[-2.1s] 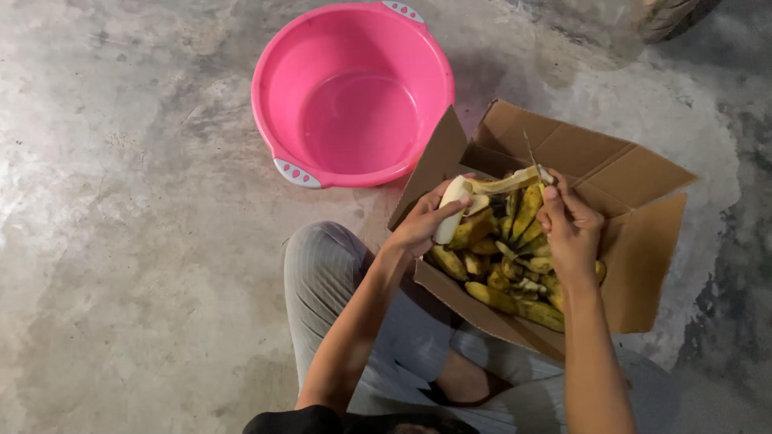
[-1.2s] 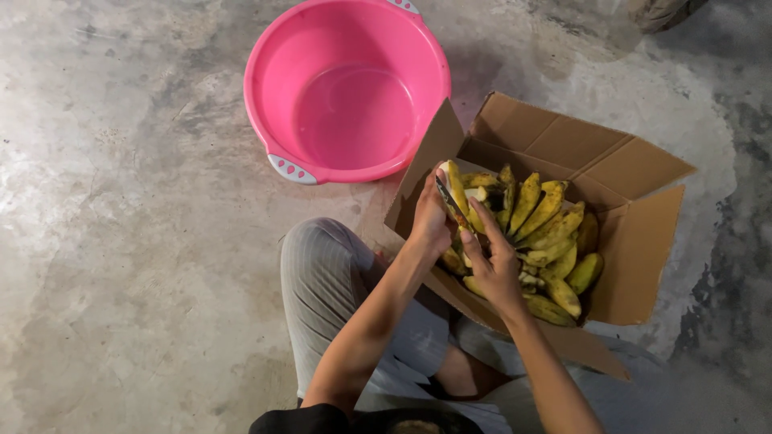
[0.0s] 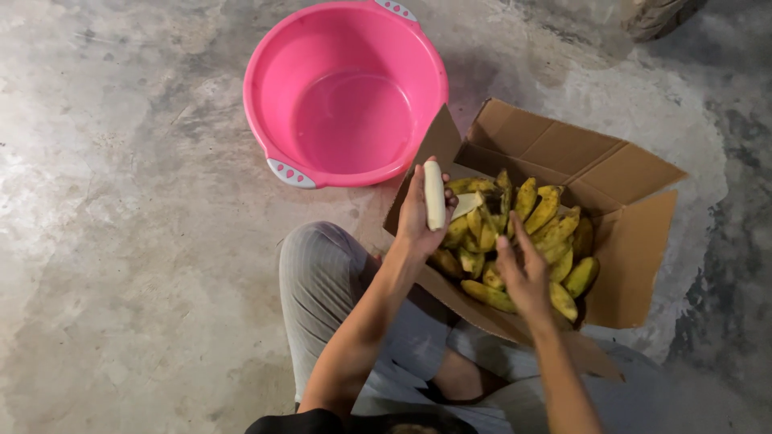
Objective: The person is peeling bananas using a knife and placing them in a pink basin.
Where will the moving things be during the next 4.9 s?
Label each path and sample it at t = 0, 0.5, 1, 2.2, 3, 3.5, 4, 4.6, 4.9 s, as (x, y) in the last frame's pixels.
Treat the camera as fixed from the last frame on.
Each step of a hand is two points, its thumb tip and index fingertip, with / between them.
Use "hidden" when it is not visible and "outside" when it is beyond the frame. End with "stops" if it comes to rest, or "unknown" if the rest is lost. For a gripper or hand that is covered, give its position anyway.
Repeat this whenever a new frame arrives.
small knife: (495, 224) (450, 243) (445, 231) (459, 208) (472, 236) (463, 247) (458, 247) (449, 234) (449, 225)
peeled sliced banana: (434, 195) (440, 194) (444, 207) (451, 218) (442, 199) (446, 197) (456, 203) (460, 222) (464, 228)
left hand: (417, 168)/(436, 158) (422, 170)/(437, 158) (426, 177)/(448, 170) (441, 190)/(461, 177) (418, 172)/(439, 155) (415, 170)/(435, 156) (429, 173)/(450, 159) (431, 187)/(455, 176) (432, 188)/(461, 183)
right hand: (500, 239)/(514, 212) (459, 263)/(470, 227) (453, 248)/(462, 213) (469, 227)/(471, 198) (485, 239)/(467, 208) (468, 264)/(476, 227) (469, 264)/(481, 226) (472, 258)/(481, 220) (478, 252)/(483, 215)

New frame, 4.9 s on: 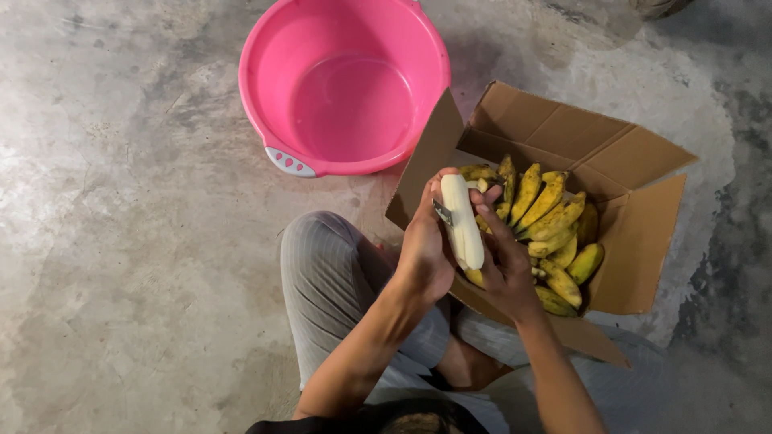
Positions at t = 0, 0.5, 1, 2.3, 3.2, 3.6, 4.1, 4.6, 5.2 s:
small knife: (446, 217) (449, 212) (448, 195) (488, 184) (497, 144) (559, 203) (648, 235) (641, 245) (652, 224)
peeled sliced banana: (462, 221) (467, 226) (463, 215) (372, 108) (369, 135) (356, 138) (379, 117) stops
small yellow banana: hidden hidden hidden hidden hidden (475, 174) (477, 172) (479, 169) (523, 144)
banana with attached empty peel: hidden hidden hidden hidden hidden (463, 212) (463, 212) (480, 215) (546, 164)
left hand: (429, 180)/(459, 174) (439, 182)/(468, 177) (438, 176)/(466, 165) (377, 106)/(375, 90) (377, 133)/(372, 134) (368, 110)/(355, 77) (493, 216)/(493, 180) (476, 186)/(475, 159) (518, 164)/(521, 120)
right hand: (477, 244)/(481, 206) (483, 236)/(484, 205) (479, 221)/(481, 194) (500, 201)/(500, 174) (502, 157)/(508, 142) (546, 218)/(567, 194) (615, 235)/(624, 225) (617, 253)/(627, 239) (622, 232)/(630, 216)

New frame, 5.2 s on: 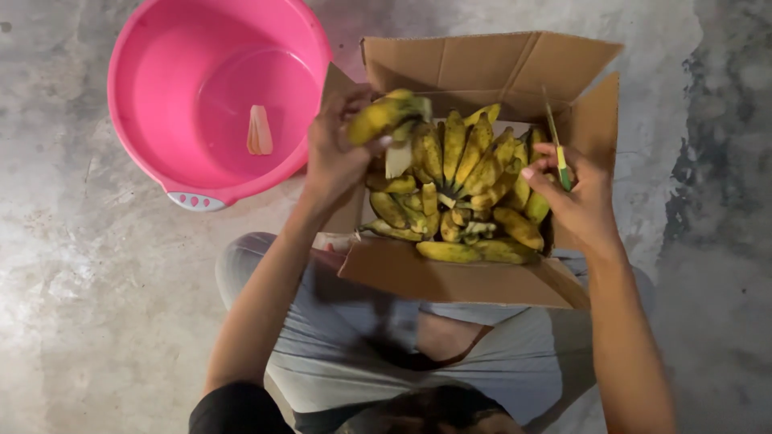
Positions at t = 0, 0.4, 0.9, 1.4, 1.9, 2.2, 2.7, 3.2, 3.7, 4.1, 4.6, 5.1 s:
small knife: (558, 151) (495, 162) (490, 144) (485, 124) (490, 143) (489, 141) (485, 136) (476, 128) (472, 136) (546, 123) (443, 205) (391, 181)
small yellow banana: (376, 119) (442, 147) (449, 138) (460, 127) (457, 130) (455, 126) (450, 127) (447, 126) (443, 129) (394, 151) (383, 165) (354, 177)
banana with attached empty peel: (404, 135) (473, 142) (475, 137) (493, 116) (484, 132) (483, 127) (480, 127) (477, 121) (480, 126) (496, 141) (518, 172) (518, 172)
left hand: (389, 138)/(368, 91) (463, 158)/(445, 123) (466, 150)/(455, 113) (472, 137)/(460, 105) (472, 142)/(462, 109) (472, 138)/(459, 105) (465, 137)/(455, 104) (460, 137)/(448, 104) (457, 141)/(446, 107) (369, 145)/(381, 99) (352, 157)/(376, 142) (341, 174)/(343, 164)
right hand: (529, 170)/(537, 148) (482, 185)/(500, 137) (482, 156)/(489, 119) (495, 141)/(496, 107) (495, 155)/(505, 119) (494, 159)/(502, 122) (489, 149)/(496, 110) (482, 141)/(484, 109) (485, 145)/(484, 116) (545, 120)/(546, 110) (447, 216)/(467, 170) (392, 202)/(397, 169)

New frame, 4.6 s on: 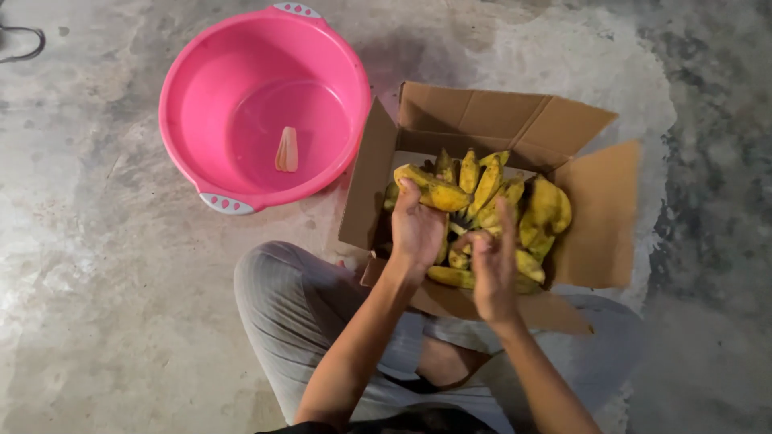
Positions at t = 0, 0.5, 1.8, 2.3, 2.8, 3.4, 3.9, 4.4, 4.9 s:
small knife: (482, 229) (435, 203) (405, 204) (399, 128) (405, 135) (394, 218) (390, 214) (424, 120) (435, 151)
small yellow banana: (431, 188) (402, 196) (395, 224) (383, 223) (377, 216) (390, 193) (383, 193) (383, 213) (389, 201)
strip of banana peel: hidden hidden hidden (399, 166) (399, 148) (393, 156) stops
left hand: (402, 178)/(423, 168) (388, 193)/(390, 184) (381, 191)/(402, 191) (378, 195)/(399, 194) (364, 188)/(387, 184) (360, 177)/(384, 176) (351, 180)/(370, 170) (369, 185)/(389, 172) (375, 174)/(400, 167)
right hand: (488, 238)/(505, 201) (436, 222)/(441, 194) (428, 220)/(424, 203) (416, 139)/(418, 132) (416, 146)/(432, 124) (402, 234)/(411, 195) (407, 233)/(403, 210) (438, 137)/(441, 116) (434, 162)/(457, 132)

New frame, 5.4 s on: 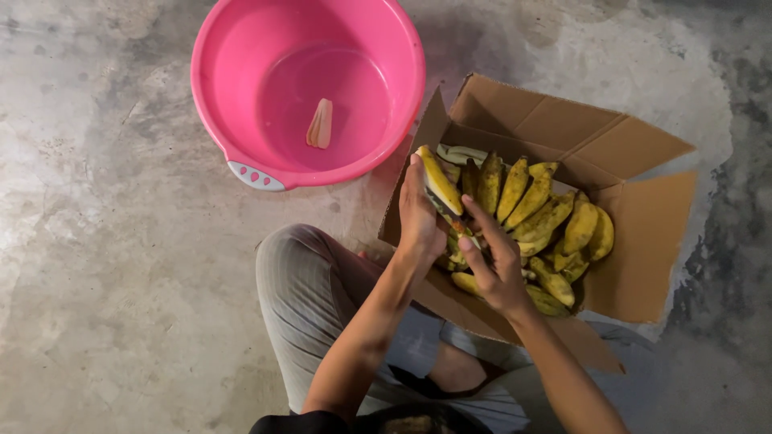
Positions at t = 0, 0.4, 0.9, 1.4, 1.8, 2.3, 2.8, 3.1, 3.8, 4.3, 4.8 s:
small knife: (452, 219) (450, 218) (487, 213) (500, 193) (502, 166) (504, 161) (492, 242) (444, 268) (454, 270) (447, 257) (445, 241)
small yellow banana: (439, 181) (439, 182) (443, 192) (455, 192) (443, 187) (432, 168) (420, 191) (425, 196) (441, 220) (455, 246) (455, 253)
wide banana peel: hidden hidden (465, 186) (477, 178) (478, 166) (492, 177) hidden hidden hidden hidden hidden
left hand: (412, 159)/(439, 164) (415, 159)/(433, 143) (418, 162)/(440, 140) (465, 194)/(452, 153) (449, 191)/(435, 146) (430, 176)/(416, 137) (391, 165)/(414, 144) (395, 168)/(417, 145) (405, 187)/(434, 165) (425, 202)/(459, 186) (421, 205)/(459, 192)
right hand: (463, 236)/(469, 198) (463, 239)/(464, 208) (497, 223)/(489, 196) (504, 209)/(501, 185) (514, 192)/(509, 171) (515, 179)/(501, 168) (495, 254)/(489, 214) (456, 292)/(470, 248) (466, 286)/(483, 250) (469, 280)/(490, 243) (469, 263)/(491, 238)

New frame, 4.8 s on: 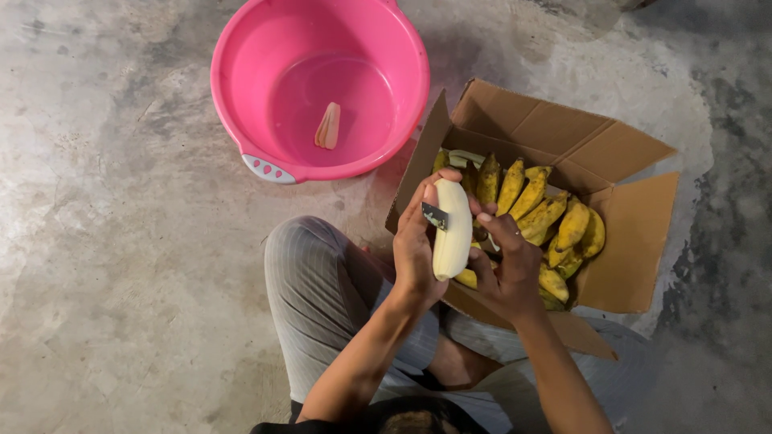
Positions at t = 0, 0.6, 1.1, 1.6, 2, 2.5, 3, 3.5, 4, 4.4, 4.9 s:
small knife: (444, 221) (457, 211) (462, 201) (482, 243) (461, 270) (467, 263) (461, 253) (459, 247) (461, 233) (458, 227) (453, 221)
small yellow banana: (452, 229) (464, 233) (469, 225) (451, 204) (453, 203) (461, 210) (477, 224) (480, 235) (483, 237) (481, 237) (477, 235)
left hand: (423, 185)/(456, 176) (437, 186)/(474, 184) (482, 237)/(481, 166) (434, 172)/(442, 145) (427, 166)/(442, 142) (433, 175)/(452, 157) (450, 188)/(473, 171) (454, 191)/(483, 181) (454, 190)/(485, 187) (445, 190)/(483, 190) (445, 189)/(474, 184)
right hand: (465, 243)/(485, 215) (481, 233)/(488, 213) (487, 233)/(495, 207) (494, 266)/(488, 223) (472, 291)/(482, 246) (478, 284)/(503, 237) (481, 279)/(502, 230) (485, 274)/(505, 239) (490, 259)/(510, 231) (492, 253)/(506, 223) (492, 247)/(500, 216)

